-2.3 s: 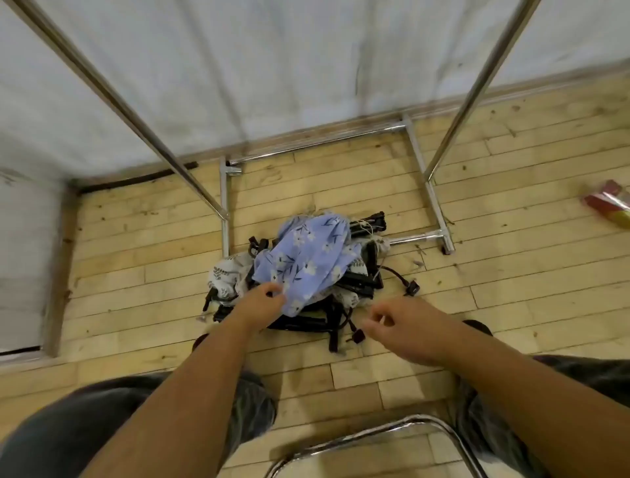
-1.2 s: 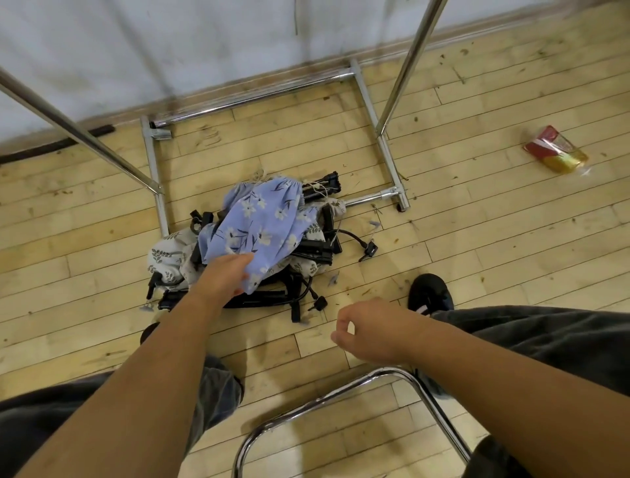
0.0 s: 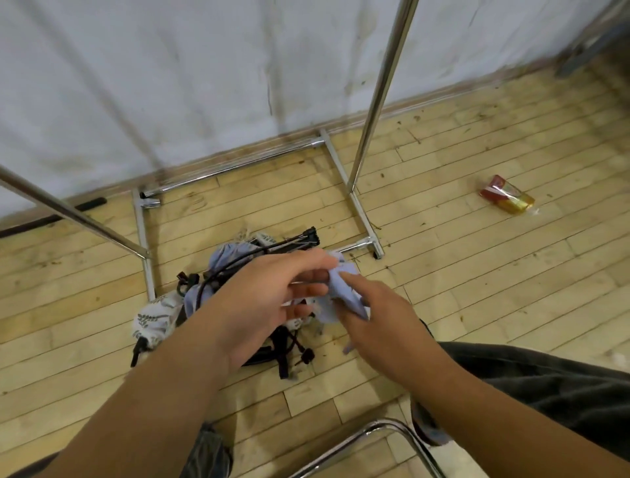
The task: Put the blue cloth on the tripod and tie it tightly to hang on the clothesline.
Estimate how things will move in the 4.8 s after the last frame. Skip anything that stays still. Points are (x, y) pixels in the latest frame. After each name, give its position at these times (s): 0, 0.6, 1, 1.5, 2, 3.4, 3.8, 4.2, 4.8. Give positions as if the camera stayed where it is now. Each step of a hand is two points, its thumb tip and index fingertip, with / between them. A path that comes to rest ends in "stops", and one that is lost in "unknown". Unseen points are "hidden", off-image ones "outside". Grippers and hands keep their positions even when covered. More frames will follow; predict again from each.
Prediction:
blue floral drawstring bag: (340, 291) (352, 275) (337, 251) (280, 301) (312, 286) (315, 286) (323, 290) (322, 277) (289, 258)
left hand: (330, 255)/(344, 264) (307, 320)/(291, 257) (309, 297)/(309, 317) (281, 262)/(287, 270) (295, 256)/(307, 266) (276, 240)/(288, 246) (298, 265)/(309, 266) (317, 298)/(305, 289) (272, 268)/(274, 269)
right hand: (334, 295)/(326, 278) (387, 224)/(362, 234) (376, 209)/(370, 210) (294, 309)/(296, 274) (338, 262)/(324, 272) (332, 270)/(331, 262) (356, 230)/(329, 248) (387, 214)/(342, 239) (384, 236)/(371, 233)

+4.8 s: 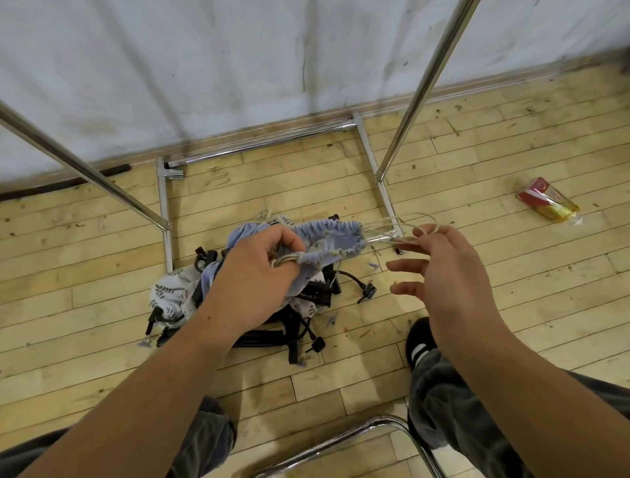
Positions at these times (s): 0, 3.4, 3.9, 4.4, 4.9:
blue floral drawstring bag: (317, 248) (317, 281) (305, 271) (297, 267) (305, 272)
left hand: (299, 257)/(302, 259) (294, 300)/(303, 288) (276, 287)/(299, 289) (280, 291)/(300, 296) (266, 293)/(284, 299)
right hand: (424, 235)/(411, 231) (363, 285)/(360, 288) (392, 218)/(380, 216) (317, 260)/(301, 259) (346, 250)/(333, 248)

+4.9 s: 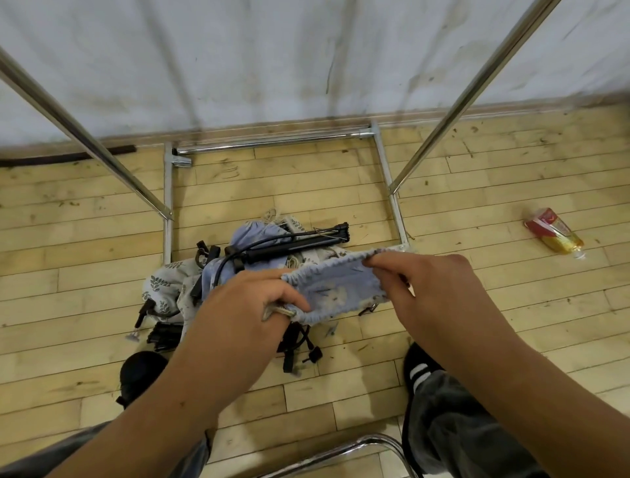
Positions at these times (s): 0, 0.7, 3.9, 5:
blue floral drawstring bag: (333, 288) (342, 294) (185, 286) (258, 349)
black hand pump with hose: (290, 245) (290, 245) (299, 248) (419, 341)
left hand: (289, 306)/(312, 316) (277, 301)/(305, 310) (175, 315)/(186, 312) (188, 352)/(239, 356)
right hand: (378, 268)/(362, 264) (398, 267)/(376, 260) (272, 260)/(271, 246) (414, 301)/(409, 285)

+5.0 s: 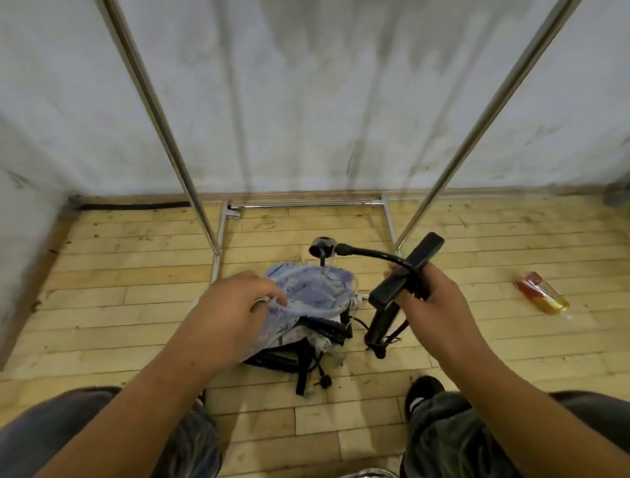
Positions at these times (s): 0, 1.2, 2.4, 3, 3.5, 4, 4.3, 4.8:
blue floral drawstring bag: (300, 301) (309, 313) (303, 321) (321, 309) (319, 302) (310, 295) (310, 294) (321, 288)
black hand pump with hose: (392, 301) (383, 326) (380, 305) (395, 328) (380, 328) (379, 357) (378, 364) (384, 369)
left hand: (262, 297)/(289, 302) (282, 302)/(291, 303) (282, 304)/(300, 300) (292, 309)/(308, 302) (296, 302)/(314, 293) (298, 297)/(309, 281) (287, 297)/(307, 278) (289, 294)/(311, 279)
right hand: (391, 281)/(387, 270) (364, 295)/(356, 282) (371, 298)/(370, 297) (362, 287)/(366, 284) (350, 283)/(351, 284) (322, 298)/(324, 280) (319, 313)/(311, 294) (322, 321)/(314, 281)

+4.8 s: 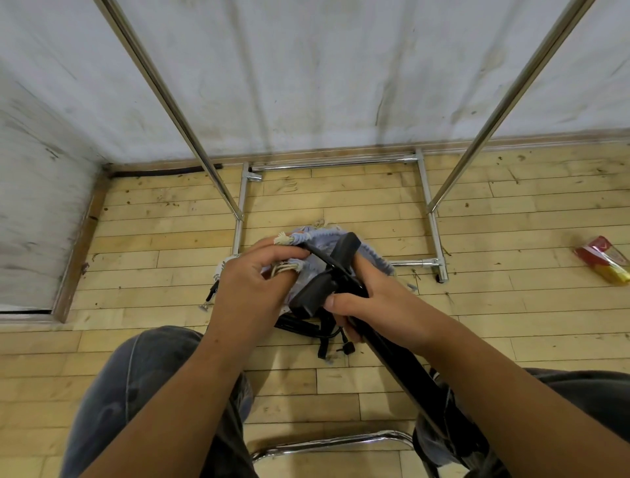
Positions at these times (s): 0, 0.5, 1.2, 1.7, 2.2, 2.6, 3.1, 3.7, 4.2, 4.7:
blue floral drawstring bag: (325, 261) (308, 266) (314, 264) (331, 258) (340, 255) (343, 253) (328, 259) (325, 269) (336, 265) (331, 272)
black hand pump with hose: (392, 355) (396, 363) (398, 366) (402, 363) (399, 359) (385, 366) (382, 370) (382, 355) (387, 346) (387, 347)
left hand: (291, 267)/(311, 253) (292, 268)/(314, 250) (292, 273)/(312, 259) (295, 278)/(301, 246) (303, 280)/(320, 261) (309, 292)/(338, 281) (298, 276)/(313, 269) (305, 277)/(317, 264) (327, 293)/(342, 278) (326, 294)/(341, 283)
right hand: (323, 299)/(317, 253) (325, 309)/(306, 270) (330, 305)/(335, 318) (334, 286)/(339, 299) (340, 261)/(337, 259) (342, 265)/(341, 283) (345, 275)/(333, 288) (336, 293)/(323, 277) (340, 284)/(328, 292) (338, 284)/(327, 291)

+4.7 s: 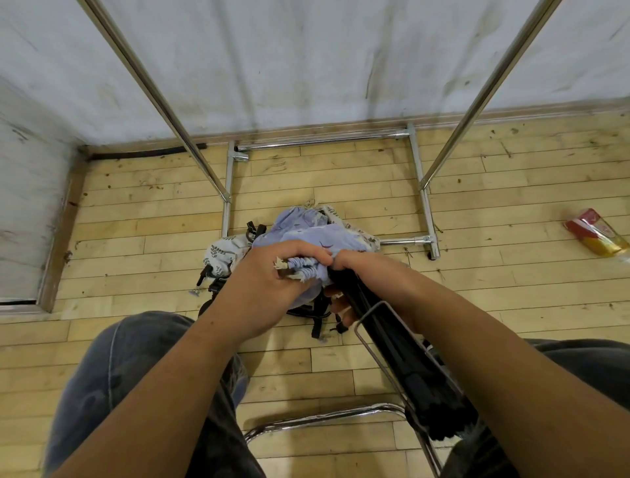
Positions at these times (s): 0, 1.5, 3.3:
blue floral drawstring bag: (320, 251) (306, 254) (300, 274)
black hand pump with hose: (379, 325) (349, 288) (350, 257)
left hand: (315, 274)/(330, 262) (296, 259)/(313, 242) (298, 256)/(316, 239)
right hand: (328, 263)/(317, 271) (323, 265)/(314, 280) (338, 229)/(331, 251)

